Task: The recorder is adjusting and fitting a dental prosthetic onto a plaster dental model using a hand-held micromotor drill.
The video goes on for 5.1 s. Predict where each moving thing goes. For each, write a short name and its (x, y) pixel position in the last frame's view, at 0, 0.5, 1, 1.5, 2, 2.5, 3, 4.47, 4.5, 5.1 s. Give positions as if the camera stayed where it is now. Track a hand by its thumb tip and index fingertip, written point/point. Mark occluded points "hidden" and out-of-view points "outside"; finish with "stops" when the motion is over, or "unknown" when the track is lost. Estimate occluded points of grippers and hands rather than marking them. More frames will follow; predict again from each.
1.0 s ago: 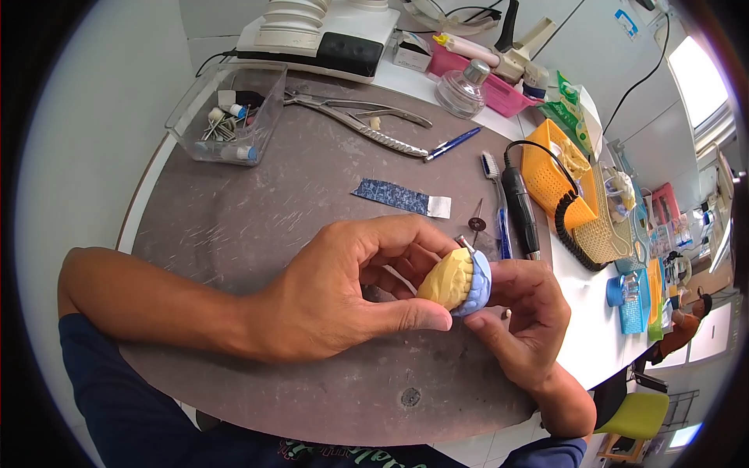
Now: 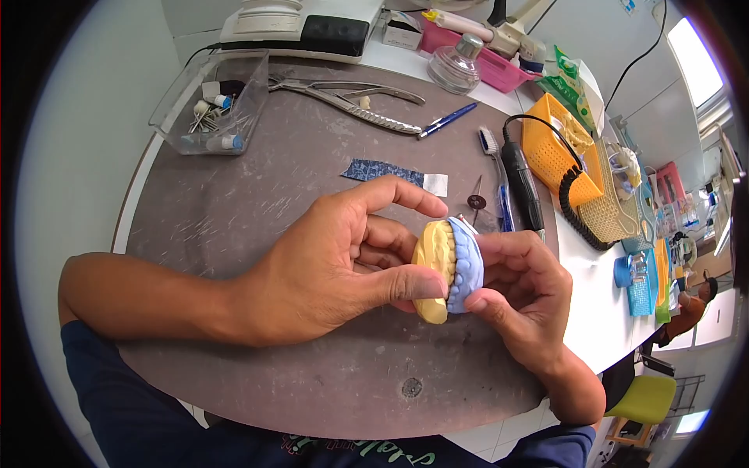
blue and yellow plaster dental model set: (449, 269) (440, 265) (437, 260) (440, 272) (459, 276) (458, 278) (454, 280) (447, 290) (446, 290) (454, 286)
left hand: (440, 286)/(440, 214) (440, 283)/(434, 214) (445, 288)/(431, 204) (460, 320)/(454, 212) (409, 302)/(475, 238) (413, 295)/(469, 242) (408, 298)/(472, 246) (412, 316)/(475, 264) (412, 317)/(470, 265) (412, 307)/(492, 258)
right hand: (462, 300)/(472, 240) (455, 301)/(465, 237) (454, 294)/(459, 240) (425, 318)/(466, 236) (441, 308)/(490, 236) (446, 304)/(492, 242) (442, 311)/(487, 239) (447, 323)/(482, 251) (447, 322)/(483, 251) (452, 314)/(492, 248)

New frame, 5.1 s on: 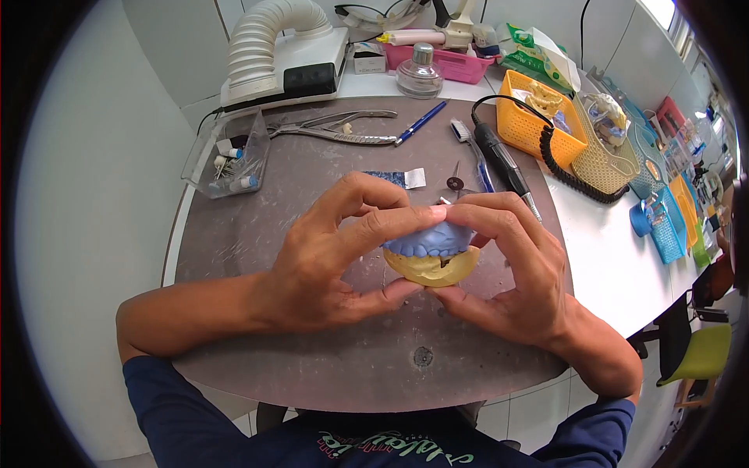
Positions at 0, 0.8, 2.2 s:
left hand: (406, 281)/(445, 216) (409, 285)/(435, 216) (413, 301)/(422, 217)

